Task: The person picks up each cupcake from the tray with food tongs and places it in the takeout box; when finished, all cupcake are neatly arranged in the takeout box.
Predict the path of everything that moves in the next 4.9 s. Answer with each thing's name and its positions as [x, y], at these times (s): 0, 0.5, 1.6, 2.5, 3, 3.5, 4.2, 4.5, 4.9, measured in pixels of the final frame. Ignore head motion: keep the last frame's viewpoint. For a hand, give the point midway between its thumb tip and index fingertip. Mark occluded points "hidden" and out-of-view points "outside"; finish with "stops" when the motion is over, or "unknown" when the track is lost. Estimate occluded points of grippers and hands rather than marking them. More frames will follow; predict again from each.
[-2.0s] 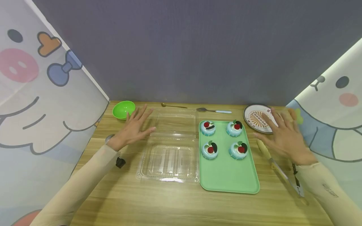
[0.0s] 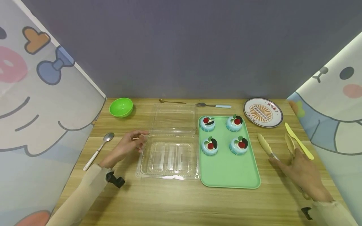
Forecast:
yellow-tipped metal food tongs: [283, 160] [290, 153] [276, 142] [274, 148] [273, 147] [273, 147] [268, 138] [249, 132] [215, 131]
blue cupcake with cherry topping: [239, 146] [239, 146] [239, 146] [239, 146] [239, 145] [239, 146] [234, 136] [217, 134] [186, 137]
right hand: [291, 156] [294, 148] [275, 145] [271, 151] [268, 150] [269, 150] [264, 140] [247, 133] [211, 134]

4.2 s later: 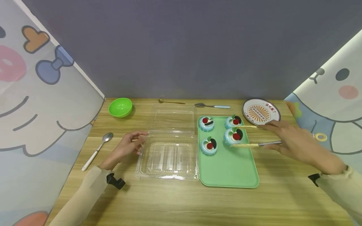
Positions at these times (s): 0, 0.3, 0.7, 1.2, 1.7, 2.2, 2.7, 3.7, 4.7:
yellow-tipped metal food tongs: [267, 137] [249, 131] [215, 131] [185, 140] [179, 142] [178, 142] [176, 143] [186, 141] [265, 129]
blue cupcake with cherry topping: [233, 136] [217, 134] [186, 137] [163, 147] [158, 149] stops
right hand: [263, 140] [246, 133] [210, 134] [183, 143] [176, 146] [176, 146] [176, 147] [183, 144] [265, 130]

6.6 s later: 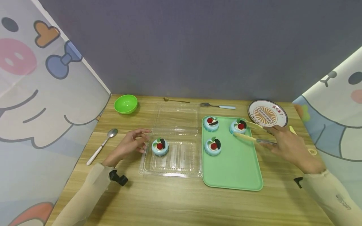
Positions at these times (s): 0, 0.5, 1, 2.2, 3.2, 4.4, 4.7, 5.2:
yellow-tipped metal food tongs: [267, 136] [267, 137] [268, 134] [218, 139] [199, 152] [196, 152] [192, 152] [195, 150]
blue cupcake with cherry topping: [238, 127] [238, 127] [239, 124] [188, 137] [174, 155] [172, 157] [168, 159] [168, 160]
right hand: [265, 138] [266, 138] [268, 135] [216, 141] [196, 155] [193, 155] [190, 156] [193, 155]

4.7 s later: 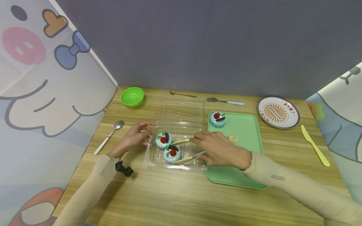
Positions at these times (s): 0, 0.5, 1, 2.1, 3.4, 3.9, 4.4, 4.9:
yellow-tipped metal food tongs: [196, 148] [199, 147] [200, 149] [224, 132] [243, 125] [247, 127] stops
right hand: [194, 152] [198, 151] [197, 153] [221, 134] [242, 125] [245, 129] [245, 128] [244, 126]

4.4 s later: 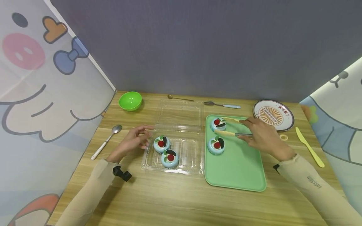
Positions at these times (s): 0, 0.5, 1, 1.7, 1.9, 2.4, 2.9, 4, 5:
yellow-tipped metal food tongs: [243, 129] [243, 127] [219, 137] [205, 144] [203, 143] [205, 143] [203, 143] [222, 141] [259, 150]
blue cupcake with cherry topping: [218, 125] [215, 120] [191, 134] [182, 144] [181, 143] [180, 143] stops
right hand: [241, 131] [241, 128] [217, 139] [202, 146] [200, 145] [203, 145] [201, 146] [220, 143] [258, 151]

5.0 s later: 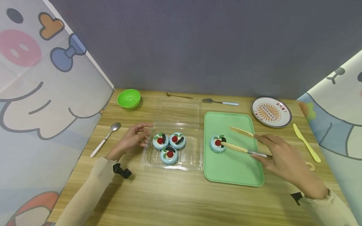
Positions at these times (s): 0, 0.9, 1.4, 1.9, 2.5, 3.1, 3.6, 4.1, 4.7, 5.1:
yellow-tipped metal food tongs: [257, 147] [245, 152] [246, 151] [247, 150] [242, 142] [216, 148] [211, 150] [207, 150] stops
blue cupcake with cherry topping: [218, 143] [218, 143] [218, 143] [218, 142] [211, 133] [189, 148] [187, 152] stops
right hand: [256, 148] [243, 154] [243, 153] [245, 152] [240, 144] [213, 151] [210, 154] [205, 155] stops

